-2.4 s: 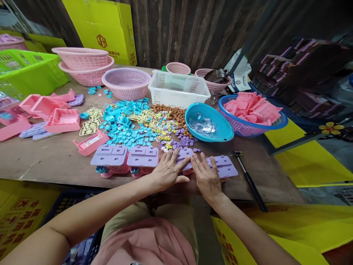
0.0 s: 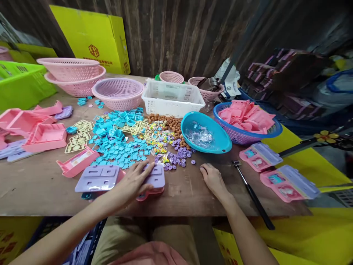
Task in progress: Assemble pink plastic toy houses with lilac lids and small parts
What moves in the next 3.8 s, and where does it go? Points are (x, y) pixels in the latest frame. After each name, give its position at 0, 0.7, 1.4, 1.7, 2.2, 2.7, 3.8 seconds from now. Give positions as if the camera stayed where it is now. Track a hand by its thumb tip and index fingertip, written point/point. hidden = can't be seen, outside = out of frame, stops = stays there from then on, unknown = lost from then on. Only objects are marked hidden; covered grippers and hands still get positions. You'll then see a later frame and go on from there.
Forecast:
pink toy house with lilac lid: (151, 180) (168, 179) (171, 177) (172, 178) (176, 181) (175, 184) (175, 184)
pink toy house with lilac lid: (98, 181) (98, 181) (98, 181) (98, 181) (98, 181) (103, 184) (112, 183)
left hand: (152, 183)/(157, 165) (168, 176)/(168, 161) (173, 176)/(172, 161) (173, 177)/(171, 162) (174, 198)/(176, 173) (99, 191)/(104, 167) (107, 181)/(108, 166)
right hand: (202, 167)/(199, 170) (197, 178)/(196, 184) (174, 195)/(171, 203) (173, 196)/(169, 203) (194, 162)/(192, 161) (191, 163)/(191, 165) (193, 164)/(194, 167)

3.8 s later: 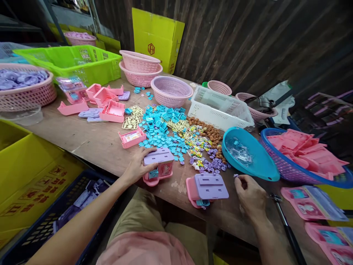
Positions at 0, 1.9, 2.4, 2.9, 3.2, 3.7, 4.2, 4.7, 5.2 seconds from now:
pink toy house with lilac lid: (333, 244) (333, 244) (333, 244) (333, 244) (333, 244) outside outside stops
pink toy house with lilac lid: (312, 204) (312, 204) (312, 204) (312, 204) (314, 199) (326, 205) stops
pink toy house with lilac lid: (207, 189) (196, 190) (303, 216) (272, 192) (276, 195) (280, 190) (282, 202) (287, 202) (287, 202)
pink toy house with lilac lid: (158, 164) hidden hidden (241, 213) (293, 247) (295, 237) (312, 240) (316, 234) (316, 234)
right hand: (234, 177)/(232, 181) (202, 209)/(201, 172) (308, 228)/(345, 222) (270, 192)/(293, 184) (313, 202)/(321, 190) (316, 222)/(324, 210) (308, 244)/(316, 227) (345, 183)/outside (308, 160)/(338, 154)

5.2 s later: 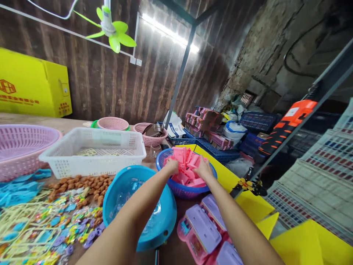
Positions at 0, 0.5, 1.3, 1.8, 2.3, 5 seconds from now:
bunch of pink plastic house panels: (183, 163) (184, 162) (135, 192) (138, 205) (127, 200) (127, 200)
right hand: (192, 169)/(201, 156) (190, 169)/(200, 154) (155, 222)/(146, 184) unknown

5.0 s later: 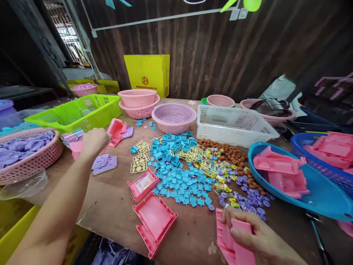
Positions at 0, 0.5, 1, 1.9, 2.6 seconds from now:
pink plastic house shell: (234, 239) outside outside (266, 250) outside
pink plastic wall panel: hidden (169, 180) (217, 213) (249, 258) outside
right hand: (226, 227)/(232, 234) outside outside outside/(274, 223) outside/(257, 226)

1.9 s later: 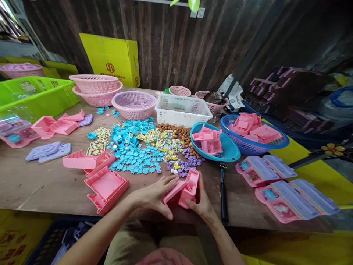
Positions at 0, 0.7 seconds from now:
pink plastic house shell: (190, 188) (181, 190)
left hand: (174, 217)/(182, 178) (178, 197)/(169, 162)
right hand: (184, 200)/(198, 173) (184, 202)/(182, 173)

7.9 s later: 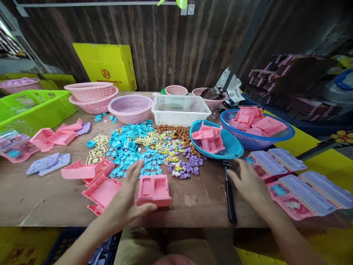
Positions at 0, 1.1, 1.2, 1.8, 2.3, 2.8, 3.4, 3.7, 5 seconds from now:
small hammer with black handle: (229, 191) (196, 200) (189, 202) (183, 222) (198, 203) (185, 204) (174, 198) (214, 185) (247, 196)
pink plastic house shell: (153, 191) (161, 200) (161, 200) (163, 197) (159, 205) (153, 197) (153, 199) (158, 203) (217, 190)
pink tray-shaped house panel: (103, 194) (103, 194) (103, 194) (103, 194) (103, 194) (103, 194) (103, 194) (103, 194) (108, 198)
left hand: (154, 202)/(146, 164) (159, 218)/(163, 181) (158, 216)/(164, 182) (159, 215)/(164, 181) (151, 198)/(165, 182) (149, 213)/(153, 173) (152, 213)/(150, 180) (153, 219)/(149, 183) (93, 186)/(91, 187)
right hand: (226, 173)/(232, 166) (200, 210)/(189, 191) (199, 211)/(186, 193) (197, 232)/(180, 212) (201, 207)/(192, 189) (193, 209)/(183, 192) (185, 210)/(171, 190) (218, 193)/(208, 178) (218, 141)/(213, 129)

